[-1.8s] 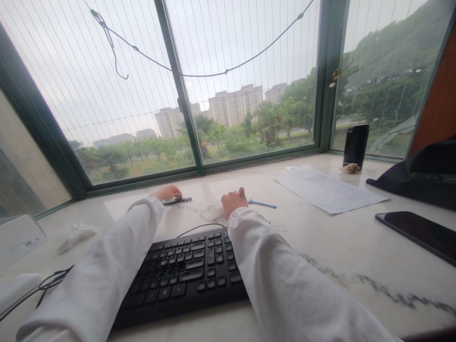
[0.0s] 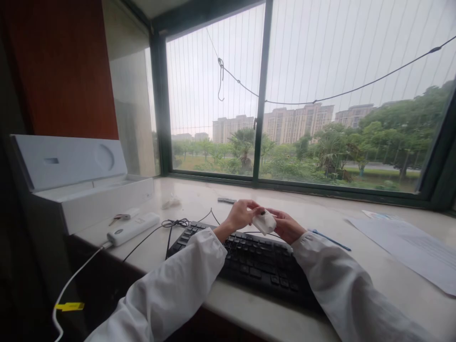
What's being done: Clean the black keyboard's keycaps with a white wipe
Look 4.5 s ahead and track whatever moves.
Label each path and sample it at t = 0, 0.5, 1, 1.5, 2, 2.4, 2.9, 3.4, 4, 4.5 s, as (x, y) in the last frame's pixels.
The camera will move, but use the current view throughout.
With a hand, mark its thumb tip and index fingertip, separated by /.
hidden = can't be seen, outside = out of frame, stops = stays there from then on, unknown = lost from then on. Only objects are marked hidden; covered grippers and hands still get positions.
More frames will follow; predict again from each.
white wipe: (264, 222) (262, 223) (269, 223) (268, 230) (263, 228) (267, 226) (271, 225) (271, 226) (275, 216) (269, 219)
black keycap: (261, 212) hidden hidden hidden hidden hidden hidden hidden (267, 210) (249, 221)
left hand: (265, 209)/(263, 211) (265, 209)/(263, 213) (262, 210)/(260, 209) (269, 222)/(263, 218) (265, 217)/(261, 217) (267, 217)/(262, 216) (267, 218)/(264, 216) (270, 221)/(264, 213) (269, 212)/(263, 207) (250, 227)/(253, 224)
right hand: (266, 217)/(260, 212) (264, 214)/(257, 209) (266, 210)/(264, 213) (264, 213)/(264, 214) (264, 212)/(260, 217) (266, 211)/(262, 214) (266, 210)/(267, 213) (263, 209)/(265, 214) (274, 202)/(273, 208) (267, 218)/(267, 211)

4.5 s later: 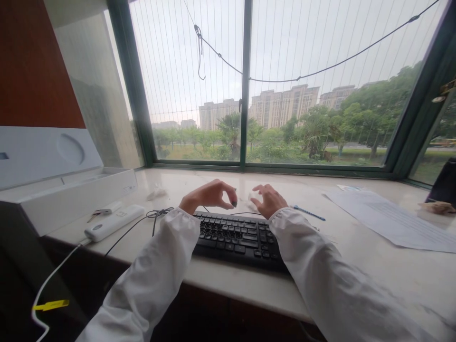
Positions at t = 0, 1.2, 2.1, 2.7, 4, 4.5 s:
black keycap: (234, 203) (219, 226) (219, 226) (220, 227) (220, 218) (220, 219)
left hand: (234, 209)/(237, 206) (218, 228)/(221, 224) (217, 229)/(220, 225) (218, 231)/(220, 225) (215, 233)/(215, 214) (217, 233)/(215, 214)
right hand: (252, 200)/(252, 193) (228, 220)/(228, 222) (228, 221)/(228, 222) (224, 224)/(227, 224) (221, 226)/(224, 228) unknown

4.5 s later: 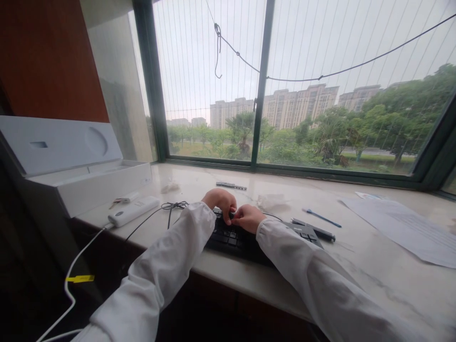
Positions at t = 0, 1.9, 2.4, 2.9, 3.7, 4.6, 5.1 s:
white wipe: (272, 202) (272, 202) (272, 202) (272, 202) (267, 199) (251, 196) (253, 198)
black keycap: hidden hidden hidden hidden (252, 180) (254, 192) (255, 193)
left hand: (229, 229)/(227, 211) (238, 183)/(230, 180) (239, 182)/(230, 180) (238, 184)/(232, 182) (257, 179)/(252, 181) (257, 190)/(256, 193) (257, 194)/(261, 192)

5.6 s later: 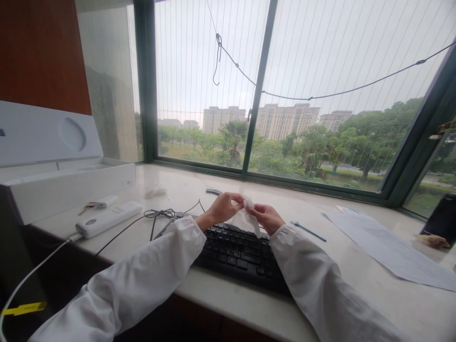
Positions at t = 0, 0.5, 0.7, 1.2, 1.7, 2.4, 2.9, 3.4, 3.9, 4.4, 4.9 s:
white wipe: (249, 214) (256, 214) (256, 214) (272, 209) (274, 218) stops
black keycap: (248, 205) (249, 206) (249, 207) (248, 204) (223, 226) (215, 235) (216, 232) (216, 234) (216, 235) (216, 234) (219, 229)
left hand: (247, 205)/(249, 206) (252, 213)/(249, 204) (252, 214)/(248, 204) (251, 209)/(250, 204) (222, 229)/(225, 224) (214, 238)/(218, 232) (213, 238)/(219, 229) (214, 238)/(218, 232) (215, 238)/(217, 231) (214, 238)/(218, 230) (213, 238)/(213, 225)
right hand: (247, 208)/(243, 209) (250, 204)/(247, 207) (250, 204)/(247, 208) (268, 194)/(269, 198) (257, 204)/(260, 199) (241, 220)/(241, 221) (222, 234)/(219, 235) (224, 234)/(221, 237) (223, 234)/(221, 238) (221, 237)/(217, 238) (220, 238)/(224, 246)

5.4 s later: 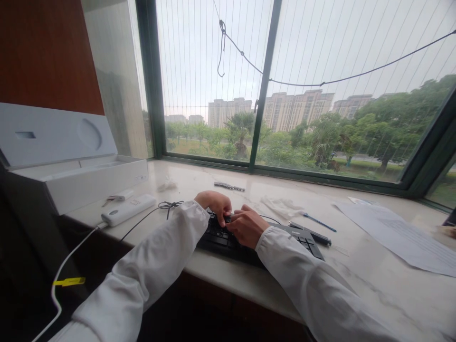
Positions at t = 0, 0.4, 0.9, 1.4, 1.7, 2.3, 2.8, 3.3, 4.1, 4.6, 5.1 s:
white wipe: (282, 208) (282, 208) (282, 208) (282, 208) (282, 208) (288, 196) (285, 192) (282, 196) (267, 204) (273, 201) (272, 203)
black keycap: hidden hidden hidden hidden hidden hidden (240, 171) (261, 191) hidden hidden hidden
left hand: (222, 229)/(222, 216) (227, 209)/(221, 203) (214, 189)/(212, 188) (229, 180)/(227, 181) (230, 183)/(231, 184) (230, 186)/(228, 185) (244, 172)/(240, 172) (266, 191)/(261, 192) (260, 197)/(265, 196) (257, 196)/(261, 195) (257, 196)/(259, 195)
right hand: (232, 230)/(234, 236) (267, 197)/(267, 203) (278, 214)/(275, 214) (277, 206)/(278, 211) (276, 207)/(276, 211) (274, 208)/(274, 211) (275, 199)/(270, 199) (272, 188)/(272, 185) (259, 199)/(257, 195) stops

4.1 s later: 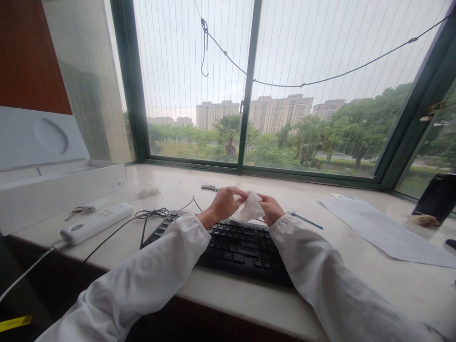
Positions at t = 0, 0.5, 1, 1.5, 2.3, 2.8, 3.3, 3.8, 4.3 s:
white wipe: (250, 208) (249, 205) (248, 206) (251, 205) (253, 203) (264, 203) (274, 202) hidden hidden

